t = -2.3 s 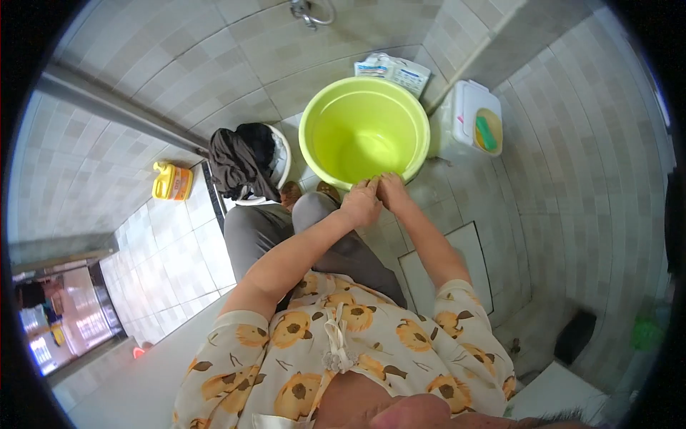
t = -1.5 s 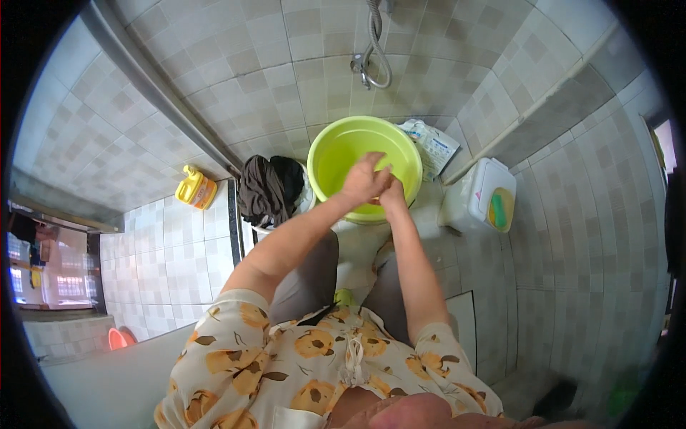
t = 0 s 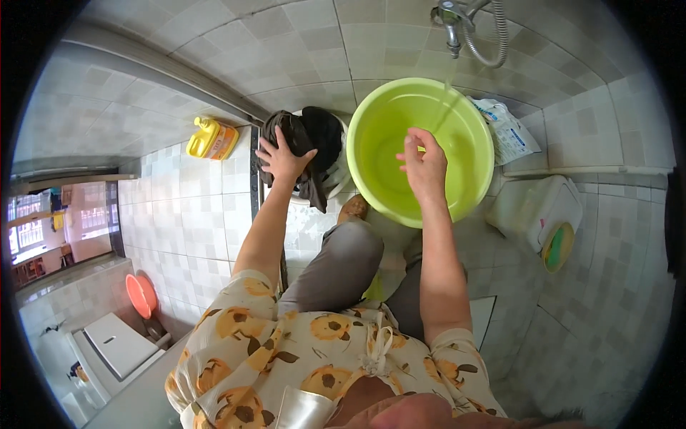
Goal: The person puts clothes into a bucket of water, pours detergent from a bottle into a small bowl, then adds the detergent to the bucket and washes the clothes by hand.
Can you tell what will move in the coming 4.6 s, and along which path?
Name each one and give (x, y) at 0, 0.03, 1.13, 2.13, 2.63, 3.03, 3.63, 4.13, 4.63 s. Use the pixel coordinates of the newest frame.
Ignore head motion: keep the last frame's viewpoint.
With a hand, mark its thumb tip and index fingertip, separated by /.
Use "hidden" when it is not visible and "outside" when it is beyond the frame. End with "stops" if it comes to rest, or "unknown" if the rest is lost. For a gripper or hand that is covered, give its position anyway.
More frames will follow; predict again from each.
dark brown garment: (289, 150) (291, 152) (374, 90) (391, 163) (391, 163) (391, 163) hidden hidden hidden
bundle of black and maroon clothes: hidden hidden (298, 194) (283, 147) (279, 148) (266, 129) (404, 141) (406, 165) (406, 165)
left hand: (314, 148)/(278, 122) (311, 153)/(276, 128) (334, 70)/(327, 43) (298, 167)/(283, 134) (268, 153)/(259, 146) (231, 133)/(239, 121) (375, 144)/(364, 123) (321, 156)/(301, 126) (308, 151)/(301, 143)
right hand: (408, 139)/(409, 132) (408, 140)/(410, 133) (468, 135)/(458, 120) (393, 153)/(403, 139) (393, 156)/(402, 142) (397, 156)/(406, 142) (440, 158)/(447, 150) (412, 162)/(419, 156) (398, 164)/(406, 157)

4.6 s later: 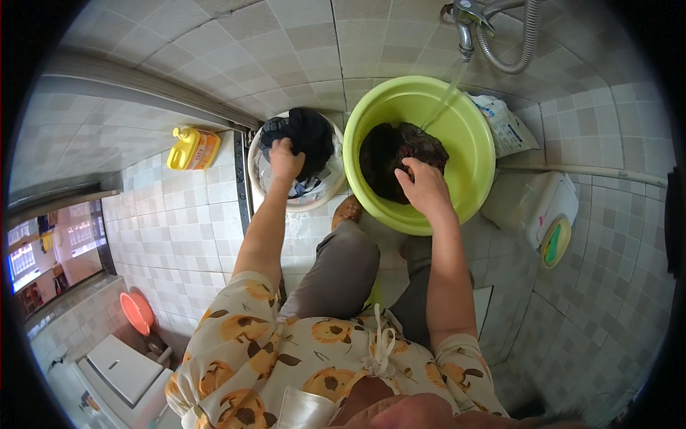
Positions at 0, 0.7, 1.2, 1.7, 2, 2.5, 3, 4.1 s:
black garment: (304, 137) (373, 142) (403, 167) (391, 165) stops
slate grey garment: (270, 139) (270, 139) (270, 139) (277, 140) (282, 140) (288, 141) (281, 141) (442, 151)
left hand: (298, 154)/(290, 146) (308, 106)/(329, 103) (352, 146)/(342, 136) (486, 29)/(483, 9) (497, 32)/(484, 16) (302, 126)/(283, 112) (276, 155)/(271, 150) (342, 83)/(338, 95)
right hand: (399, 170)/(406, 161) (459, 144)/(451, 139) (445, 160)/(448, 156) (415, 160)/(419, 155) (415, 163)/(419, 157) (403, 164)/(407, 157) unknown

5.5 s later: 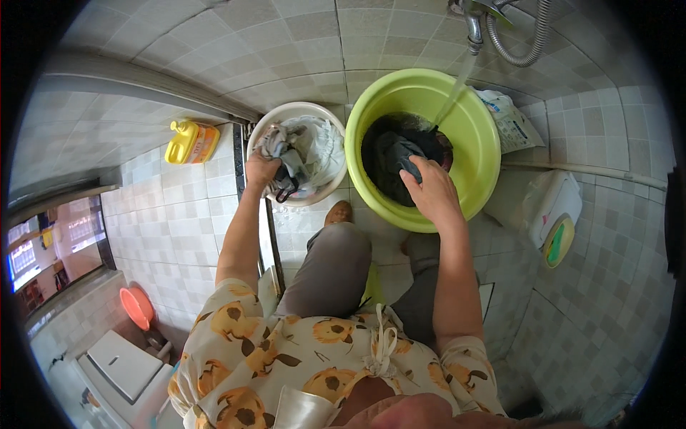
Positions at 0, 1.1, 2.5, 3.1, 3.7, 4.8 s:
bundle of light blue, grey and peach clothes: (282, 159) (423, 129) (404, 150) stops
white garment: (318, 148) (318, 148) (318, 148) (305, 145) (296, 152) hidden
left hand: (279, 160)/(268, 147) (383, 106)/(384, 96) (358, 139)/(354, 127) (312, 160)/(305, 139) (274, 153)/(278, 143) unknown
right hand: (407, 172)/(415, 160) (494, 157)/(494, 138) (416, 171)/(422, 165) (408, 181)/(417, 172) (403, 179)/(408, 168) (393, 146)/(418, 106)

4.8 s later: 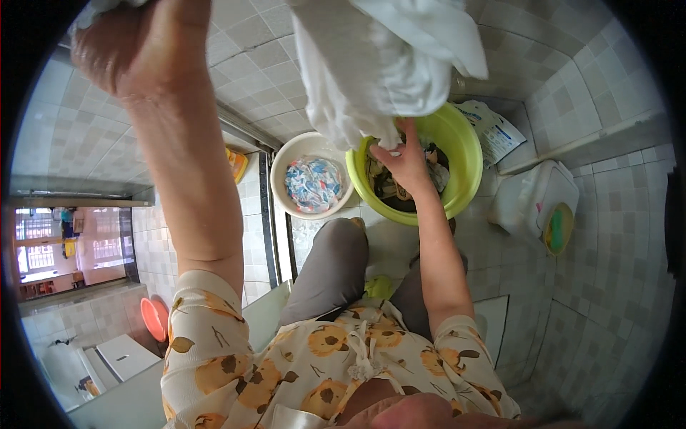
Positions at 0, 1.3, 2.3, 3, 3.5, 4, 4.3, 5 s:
blue and pink patterned garment: (314, 184) (314, 184) (318, 182) (318, 185) (307, 186) (275, 152) (267, 114) (406, 142)
right hand: (378, 144)/(396, 115) (411, 178)/(420, 172) (405, 191)/(412, 183) (396, 192)/(404, 184) (394, 188)/(402, 186) (392, 186)/(399, 183) (401, 183)/(408, 179) (483, 146)/(482, 142)

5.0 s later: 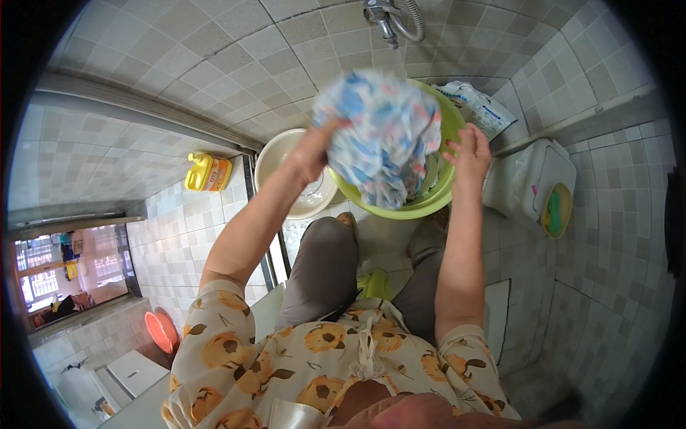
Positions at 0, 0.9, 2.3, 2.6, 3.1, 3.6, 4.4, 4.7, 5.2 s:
blue and pink patterned garment: (379, 134) (396, 160) stops
cream basin with cow picture: (296, 174) (296, 174) (290, 171) (270, 153) (437, 182) (503, 283) (461, 302) (476, 327) (504, 353)
left hand: (349, 127)/(346, 121) (373, 183)/(371, 177) (278, 212)/(277, 213) (241, 209)/(243, 207) (342, 225)/(347, 219) (473, 280)/(468, 274) (457, 341)/(468, 325) (464, 338)/(472, 324) (467, 338)/(470, 324)
right hand: (467, 129)/(466, 125) (386, 192)/(393, 177) (366, 175)/(371, 161) (349, 181)/(352, 163) (493, 294)/(499, 252) (485, 341)/(494, 336) (420, 322)/(419, 317) (439, 339)/(438, 334) (470, 344)/(470, 330)

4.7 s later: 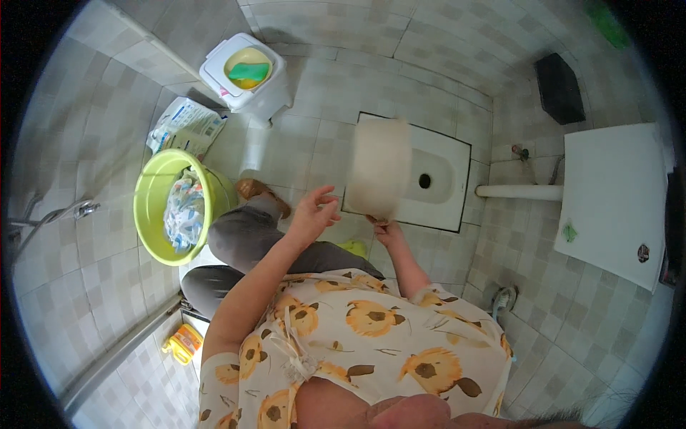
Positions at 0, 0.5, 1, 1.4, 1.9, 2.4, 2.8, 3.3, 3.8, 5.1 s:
cream basin with cow picture: (378, 169) (405, 148) (202, 150) (135, 310) (184, 302) (187, 286) stops
chrome faucet handle: (84, 208) (84, 208) (84, 208) (84, 208) (84, 208) (84, 208) (84, 208) (75, 217) stops
left hand: (331, 205)/(327, 189) (329, 201)/(326, 191) (265, 214)/(270, 199) (186, 316)/(189, 304) (213, 298)/(216, 295) (214, 292)/(225, 279) (140, 266)/(143, 264) (80, 206)/(75, 207) (87, 213)/(75, 218) (203, 210)/(189, 206)
right hand: (377, 212)/(372, 212) (384, 184)/(367, 180) (286, 145)/(288, 123) (157, 264)/(141, 235) (166, 260)/(164, 255) (170, 271)/(168, 266) (164, 256)/(162, 251) (158, 252)/(158, 248) (156, 247)/(158, 244) (160, 245)/(166, 241)

